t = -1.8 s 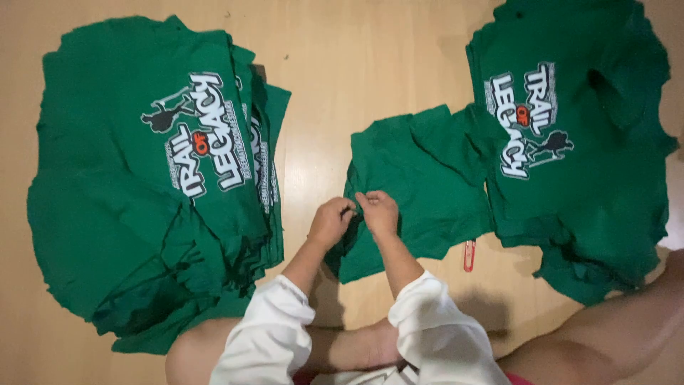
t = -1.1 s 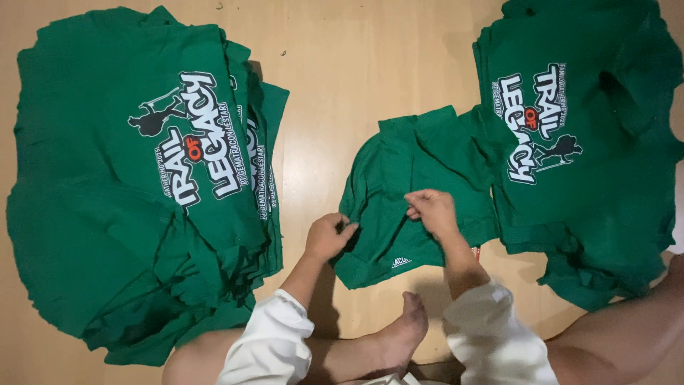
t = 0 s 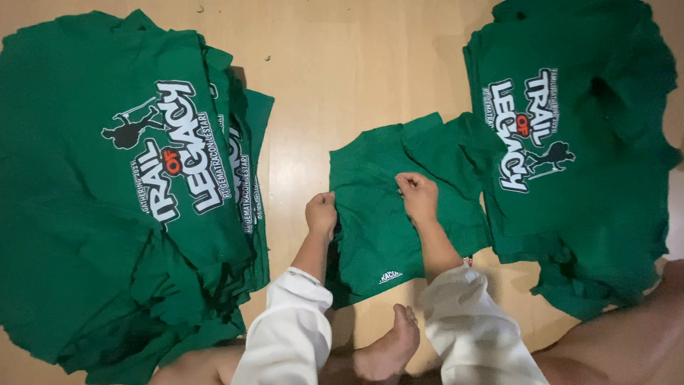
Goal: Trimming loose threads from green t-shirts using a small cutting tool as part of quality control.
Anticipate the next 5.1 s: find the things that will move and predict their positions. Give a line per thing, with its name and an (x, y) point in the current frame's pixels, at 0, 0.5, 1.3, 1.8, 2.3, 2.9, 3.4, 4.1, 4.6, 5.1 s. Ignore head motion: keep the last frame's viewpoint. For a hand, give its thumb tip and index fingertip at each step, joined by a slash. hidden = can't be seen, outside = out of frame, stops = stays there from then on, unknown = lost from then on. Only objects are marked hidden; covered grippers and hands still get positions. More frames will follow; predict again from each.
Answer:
single green t-shirt: (400, 203) (401, 204) (405, 204) (409, 210) (410, 218) (409, 225) (400, 215) (396, 209) (396, 216) (401, 209)
red thread snips: (469, 262) (469, 262) (469, 262) (469, 262) (469, 262) (469, 262) (469, 262) (467, 244) (392, 266) (393, 264)
left hand: (333, 194)/(338, 196) (360, 222)/(360, 221) (348, 172)/(359, 141) (380, 240)/(385, 240) (368, 246)/(373, 238) (363, 256)/(372, 254) (367, 252)/(363, 266) (367, 246)/(366, 241) (374, 247)/(375, 247) (375, 249)/(377, 247)
right hand: (398, 178)/(398, 177) (373, 226)/(372, 225) (390, 206)/(393, 197) (428, 230)/(430, 221) (403, 260)/(404, 260) (379, 269)/(375, 257) (420, 232)/(414, 229) (462, 251)/(462, 251) (386, 275)/(395, 259) (388, 271)/(393, 261)

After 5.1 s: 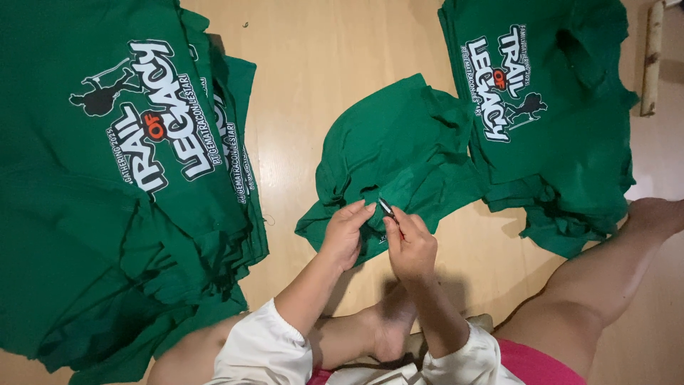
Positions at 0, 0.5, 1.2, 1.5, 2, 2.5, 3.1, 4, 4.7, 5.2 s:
red thread snips: (391, 214) (394, 216) (416, 214) (412, 204) (412, 213) (400, 223) (405, 225) (401, 222) stops
left hand: (370, 207)/(371, 206) (375, 208)/(373, 205) (380, 216)/(378, 198) (382, 222)/(383, 197) (378, 209)/(372, 209) (376, 213)/(373, 199) (373, 216)/(371, 202) (383, 219)/(379, 198) (371, 219)/(369, 204) (375, 217)/(368, 198)
right hand: (387, 219)/(391, 210) (388, 220)/(394, 210) (401, 209)/(405, 206) (392, 199)/(404, 214) (403, 209)/(401, 209) (391, 224)/(401, 215) (397, 226)/(402, 218) stops

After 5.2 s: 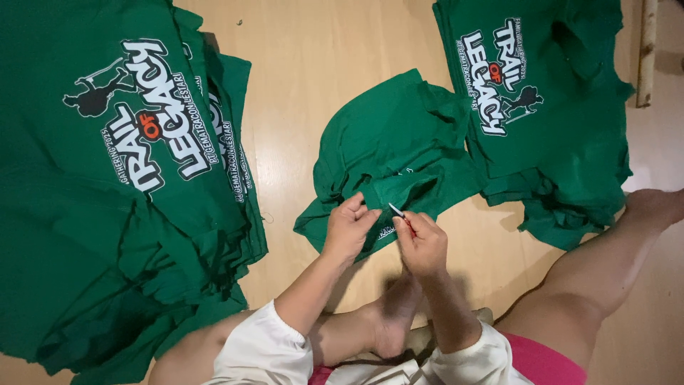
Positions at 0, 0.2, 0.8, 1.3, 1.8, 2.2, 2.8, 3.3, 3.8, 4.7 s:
left hand: (374, 214)/(366, 195) (369, 209)/(352, 187) (373, 215)/(370, 201) (382, 211)/(374, 211) (381, 211)/(371, 206) (381, 211)/(370, 199) (381, 213)/(371, 196) (380, 214)/(367, 197) (375, 213)/(363, 195) (379, 213)/(356, 189)

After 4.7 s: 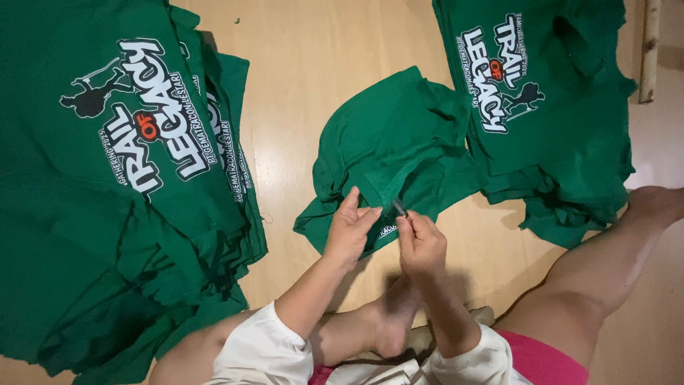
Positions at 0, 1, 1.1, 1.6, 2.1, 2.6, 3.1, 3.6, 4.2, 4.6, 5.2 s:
single green t-shirt: (389, 157) (395, 160) (391, 163) (389, 169) (396, 167) (394, 172) stops
red thread snips: (403, 213) (399, 209) (404, 206) (420, 198) (419, 191) (408, 204) (415, 211) (419, 231) (418, 235) stops
left hand: (379, 211)/(356, 187) (382, 216)/(362, 192) (380, 213)/(357, 189) (378, 196)/(347, 183) (380, 196)/(341, 184) (382, 195)/(341, 182) (378, 206)/(353, 181) (385, 207)/(369, 200) (389, 218)/(379, 211) (388, 220)/(379, 212) (387, 216)/(369, 203)
right hand: (402, 218)/(403, 215) (398, 215)/(403, 213) (403, 211)/(403, 210) (423, 206)/(415, 205) (407, 188)/(409, 186) (408, 206)/(408, 199) (406, 213)/(410, 205) (410, 231)/(413, 223) (411, 238)/(417, 230) stops

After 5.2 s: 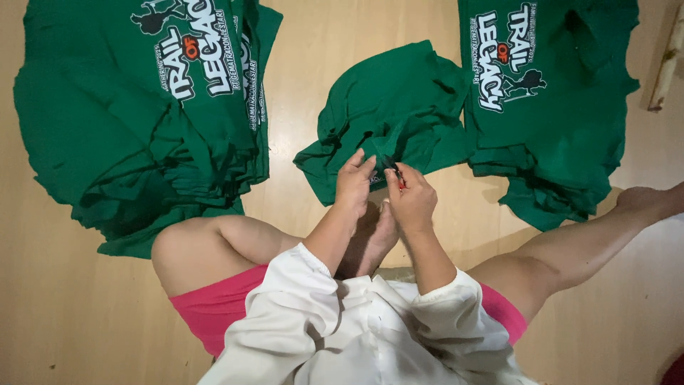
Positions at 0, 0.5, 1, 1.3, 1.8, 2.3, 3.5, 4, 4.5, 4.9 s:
red thread snips: (397, 173) (402, 166) (396, 163) (398, 159) (400, 157) (401, 164) (421, 154) (409, 177) (421, 175) (436, 163)
left hand: (375, 157)/(364, 148) (377, 155)/(363, 142) (379, 158)/(363, 142) (381, 159)/(365, 142) (379, 162)/(367, 145) (385, 158)/(375, 150) (392, 178)/(388, 155) (377, 153)/(375, 150) (377, 134)/(379, 142) (367, 141)/(366, 134)
right hand: (388, 170)/(397, 167) (395, 163)/(400, 161) (388, 160)/(393, 158) (394, 158)/(397, 158) (396, 157)/(397, 157) (394, 160)/(399, 159) (407, 152)/(410, 158) (390, 179)/(401, 173) (397, 174)/(410, 177) (423, 157)/(422, 168)

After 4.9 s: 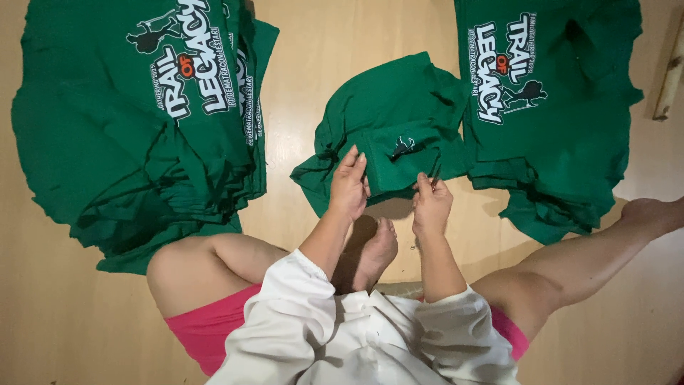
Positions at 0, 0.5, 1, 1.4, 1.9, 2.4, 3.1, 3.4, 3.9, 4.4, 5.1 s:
red thread snips: (434, 180) (406, 174) (433, 184) (396, 174) (405, 198) (399, 203) (408, 174) (416, 171) (401, 172) (410, 163) (401, 173)
left hand: (363, 157)/(362, 151) (363, 170)/(366, 166) (375, 188)/(370, 176) (375, 201)/(373, 190) (349, 147)/(371, 140) (378, 176)/(361, 184) (378, 181)/(366, 193) (381, 182)/(367, 191) (378, 179)/(369, 183) (378, 177)/(369, 175) (370, 159)/(370, 160)
right hand: (420, 173)/(420, 185) (389, 174)/(392, 175) (427, 187)/(428, 189) (392, 183)/(401, 165) (406, 192)/(402, 188) (391, 199)/(393, 190) (394, 166)/(391, 168) (403, 162)/(399, 164) (387, 172)/(391, 171) (395, 158)/(394, 166) (397, 177)/(401, 165)

